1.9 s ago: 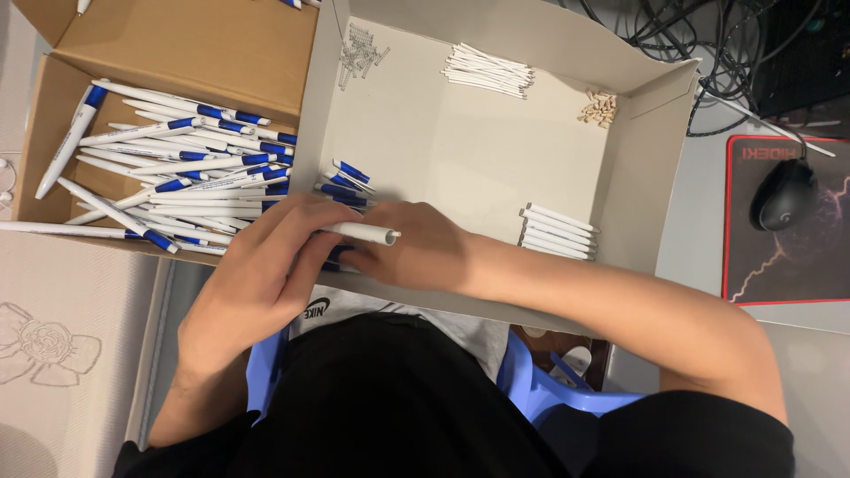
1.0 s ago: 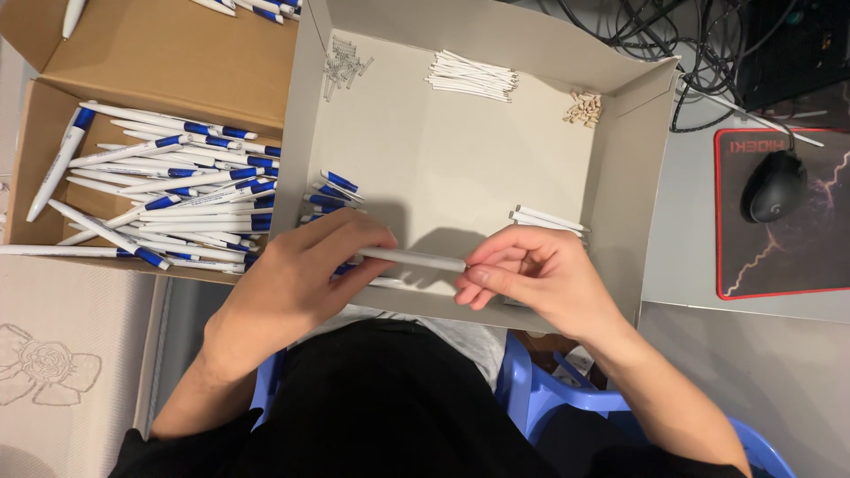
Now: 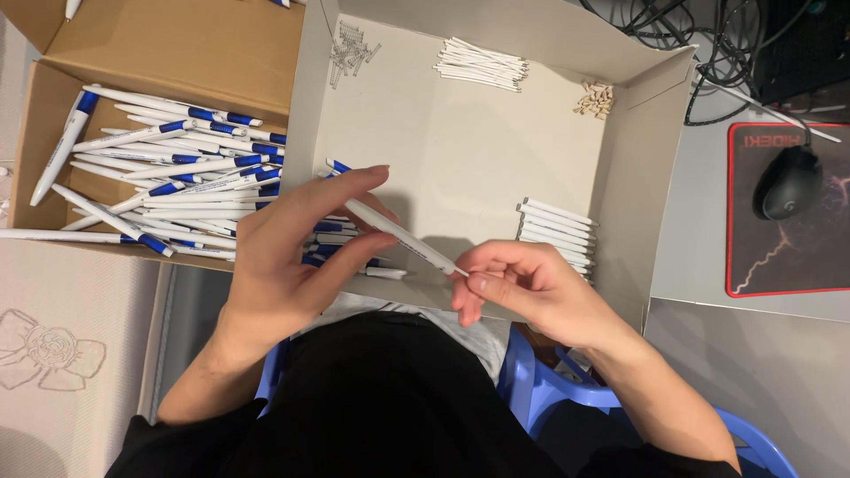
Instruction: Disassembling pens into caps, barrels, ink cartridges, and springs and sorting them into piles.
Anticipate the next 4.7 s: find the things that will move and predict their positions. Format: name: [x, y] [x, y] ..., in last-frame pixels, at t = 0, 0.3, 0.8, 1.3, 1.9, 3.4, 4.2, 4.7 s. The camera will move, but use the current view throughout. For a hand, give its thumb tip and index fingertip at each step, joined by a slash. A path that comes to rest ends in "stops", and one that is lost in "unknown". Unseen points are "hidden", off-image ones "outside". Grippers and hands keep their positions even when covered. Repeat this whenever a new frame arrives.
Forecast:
white pen barrel: [400, 235] [387, 220] [362, 218] [371, 209] [373, 204] [328, 185] [358, 196] [347, 204]
thin white ink cartridge: [461, 272] [459, 268] [458, 265] [499, 266] [518, 134] hidden hidden hidden
left hand: [390, 237]/[380, 181] [375, 222]/[355, 155] [349, 217]/[320, 174] [349, 209]/[326, 187] [369, 210]/[375, 179] [300, 211]/[281, 206] [329, 206]/[312, 199] [316, 206]/[298, 194]
right hand: [469, 280]/[458, 298] [468, 280]/[465, 300] [475, 277]/[467, 296] [497, 270]/[484, 282] [546, 155]/[535, 145] [430, 226]/[449, 207] [444, 233]/[452, 220] [461, 212]/[468, 212]

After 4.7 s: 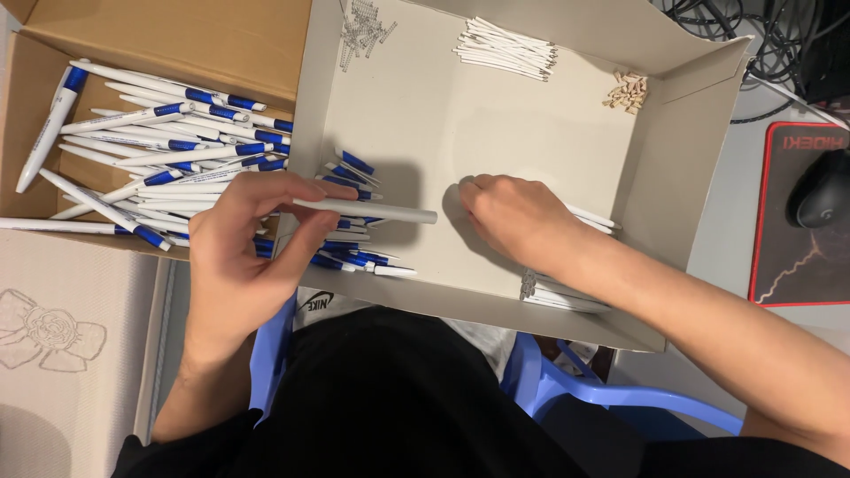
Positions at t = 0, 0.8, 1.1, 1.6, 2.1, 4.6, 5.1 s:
white pen barrel: [365, 210] [359, 227] [379, 217] [556, 267] [620, 271] hidden hidden
white pen barrel: hidden hidden hidden hidden hidden [226, 5] [523, 232]
blue pen cap with white clip: hidden hidden hidden hidden hidden [136, 10] [445, 219]
left hand: [331, 211]/[313, 198] [332, 231]/[313, 223] [357, 233]/[346, 225] [418, 259]/[416, 232] [414, 258]/[413, 244] [250, 66]/[206, 23] [469, 232]/[477, 217]
right hand: [479, 210]/[486, 210] [381, 25]/[385, 17] [394, 176]/[377, 178] [562, 281]/[558, 262] [611, 287]/[605, 274] [604, 271]/[590, 278] [558, 239]/[560, 231]

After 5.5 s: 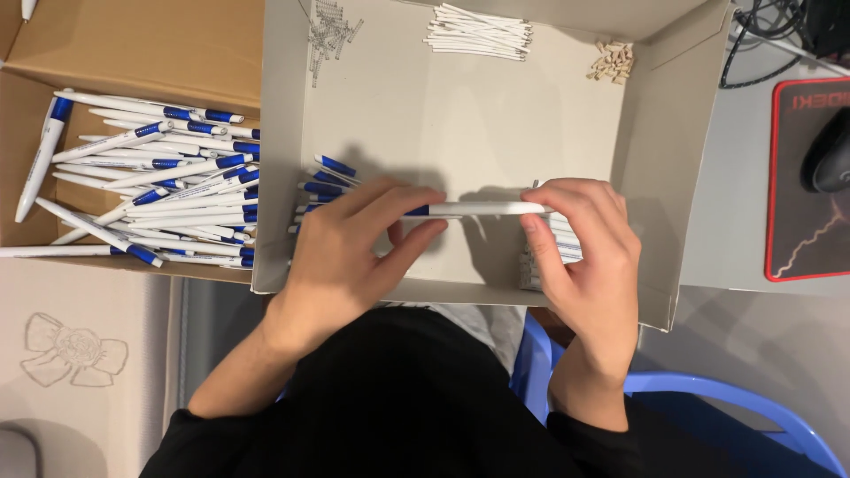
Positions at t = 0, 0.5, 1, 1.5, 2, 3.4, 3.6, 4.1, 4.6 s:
white pen barrel: [489, 208] [490, 210] [488, 219] [499, 220] [496, 235] [499, 227] stops
blue pen cap with white clip: [416, 211] [416, 210] [418, 205] [423, 209] [418, 224] [434, 226] stops
left hand: [437, 227]/[441, 202] [425, 213]/[433, 191] [427, 221]/[429, 191] [431, 225]/[431, 198] [426, 229]/[433, 231] [431, 237]/[436, 213] stops
right hand: [530, 211]/[528, 204] [526, 211]/[521, 206] [531, 222]/[526, 243] [520, 224]/[519, 230] [525, 235]/[518, 246] [519, 232]/[517, 221] [521, 229]/[519, 226] [515, 229]/[518, 223] [514, 232]/[519, 218]

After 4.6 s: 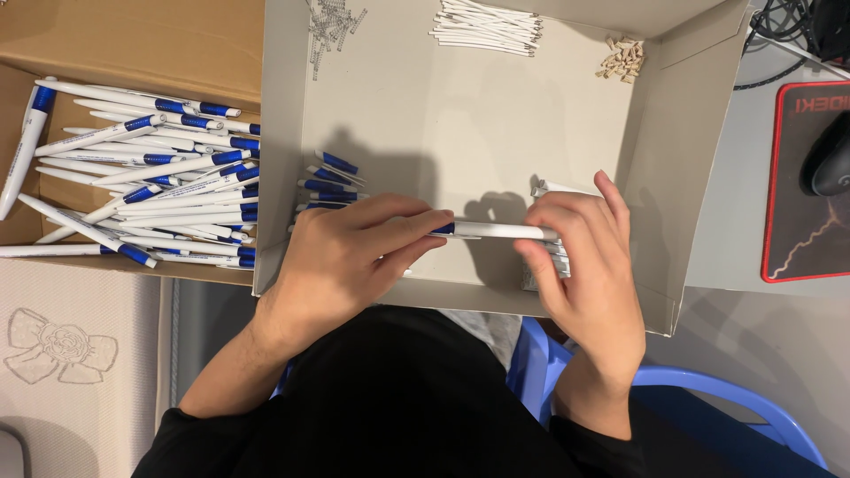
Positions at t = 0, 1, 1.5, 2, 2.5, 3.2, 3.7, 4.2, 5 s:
white pen barrel: [511, 231] [510, 237] [510, 235] [512, 236] [513, 237] [515, 239] [518, 239] [531, 233] [530, 233]
right hand: [524, 238]/[529, 223] [525, 235]/[524, 239] [518, 240]/[519, 235] [519, 240]/[515, 233] [515, 241]/[516, 236] [512, 248]/[513, 228] [518, 240]/[517, 234] [530, 234]/[531, 230] [525, 237]/[531, 229]

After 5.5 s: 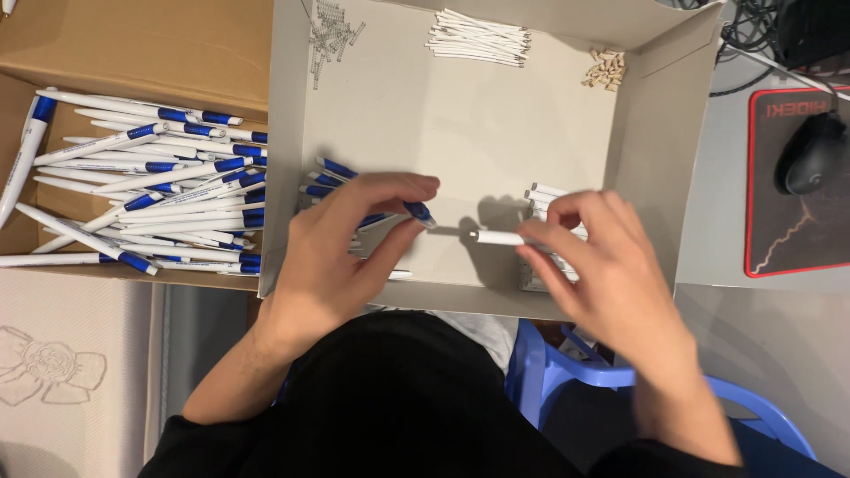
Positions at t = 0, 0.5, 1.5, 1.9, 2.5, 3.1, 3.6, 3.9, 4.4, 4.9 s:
white pen barrel: [515, 239] [462, 183] [476, 202] [476, 202] [476, 202] [476, 202] [476, 202] [476, 202] [475, 205] [491, 232]
blue pen cap with white clip: [418, 212] [359, 210] [423, 233] [424, 238] [410, 228] [350, 207] [343, 230] hidden hidden hidden
thin white ink cartridge: [471, 235] [428, 184] hidden hidden hidden hidden [430, 213] [430, 213] [431, 214] [439, 241]
small beige plastic pen insert: hidden hidden hidden hidden hidden [449, 210] [593, 61] hidden hidden hidden
left hand: [416, 221]/[425, 191] [356, 218]/[355, 188] [420, 248]/[428, 203] [413, 240]/[424, 218] [411, 235]/[410, 211] [346, 212]/[331, 189] [320, 227]/[336, 218] [315, 218]/[301, 246] [280, 205]/[293, 247] [426, 260]/[419, 216]
right hand: [524, 245]/[524, 227] [477, 184]/[483, 176] [443, 239]/[411, 249] [445, 237]/[405, 238] [428, 246]/[396, 233] [466, 209]/[448, 222] [603, 71]/[607, 80] [581, 81]/[599, 67] [483, 197]/[481, 190] [497, 227]/[492, 212]

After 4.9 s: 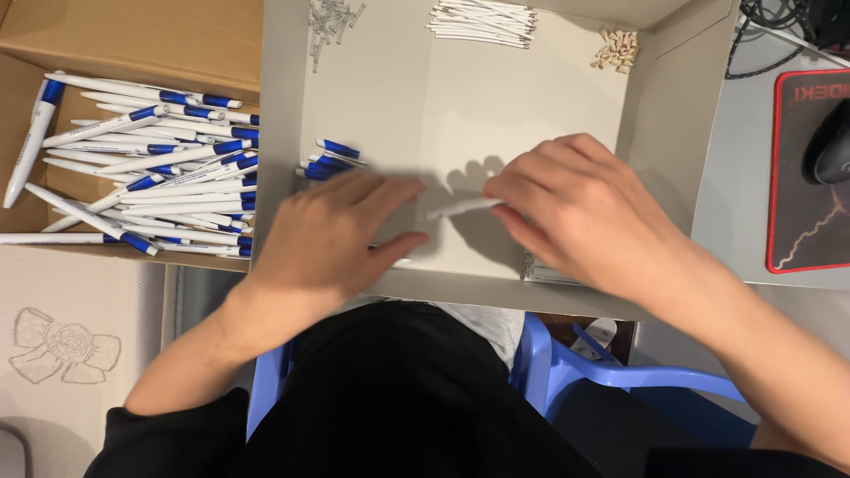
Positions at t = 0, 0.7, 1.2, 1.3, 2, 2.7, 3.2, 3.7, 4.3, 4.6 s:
white pen barrel: [483, 203] [514, 205] [548, 184] [561, 178] [590, 194] hidden hidden hidden hidden hidden
thin white ink cartridge: [432, 215] [442, 230] [450, 225] [450, 224] [430, 199] [437, 202] [449, 205] [456, 225] [441, 207] [462, 64]
small metal spring: hidden hidden [482, 217] [486, 216] [468, 180] [471, 186] [487, 193] [505, 222] [540, 216] [530, 238]
left hand: [425, 242]/[418, 196] [423, 237]/[429, 233] [418, 238]/[424, 236] [418, 238]/[424, 236] [403, 218]/[402, 221] [403, 224]/[402, 226] [405, 226]/[408, 227] [411, 226]/[408, 230] [392, 212]/[386, 208] [388, 68]/[360, 96]
right hand: [499, 208]/[493, 192] [539, 200]/[525, 189] [585, 168]/[567, 174] [592, 165]/[579, 167] [618, 212]/[614, 190] [599, 208]/[620, 222] [571, 226]/[593, 219] [521, 208]/[525, 258] [564, 224]/[553, 222] [548, 246]/[539, 252]

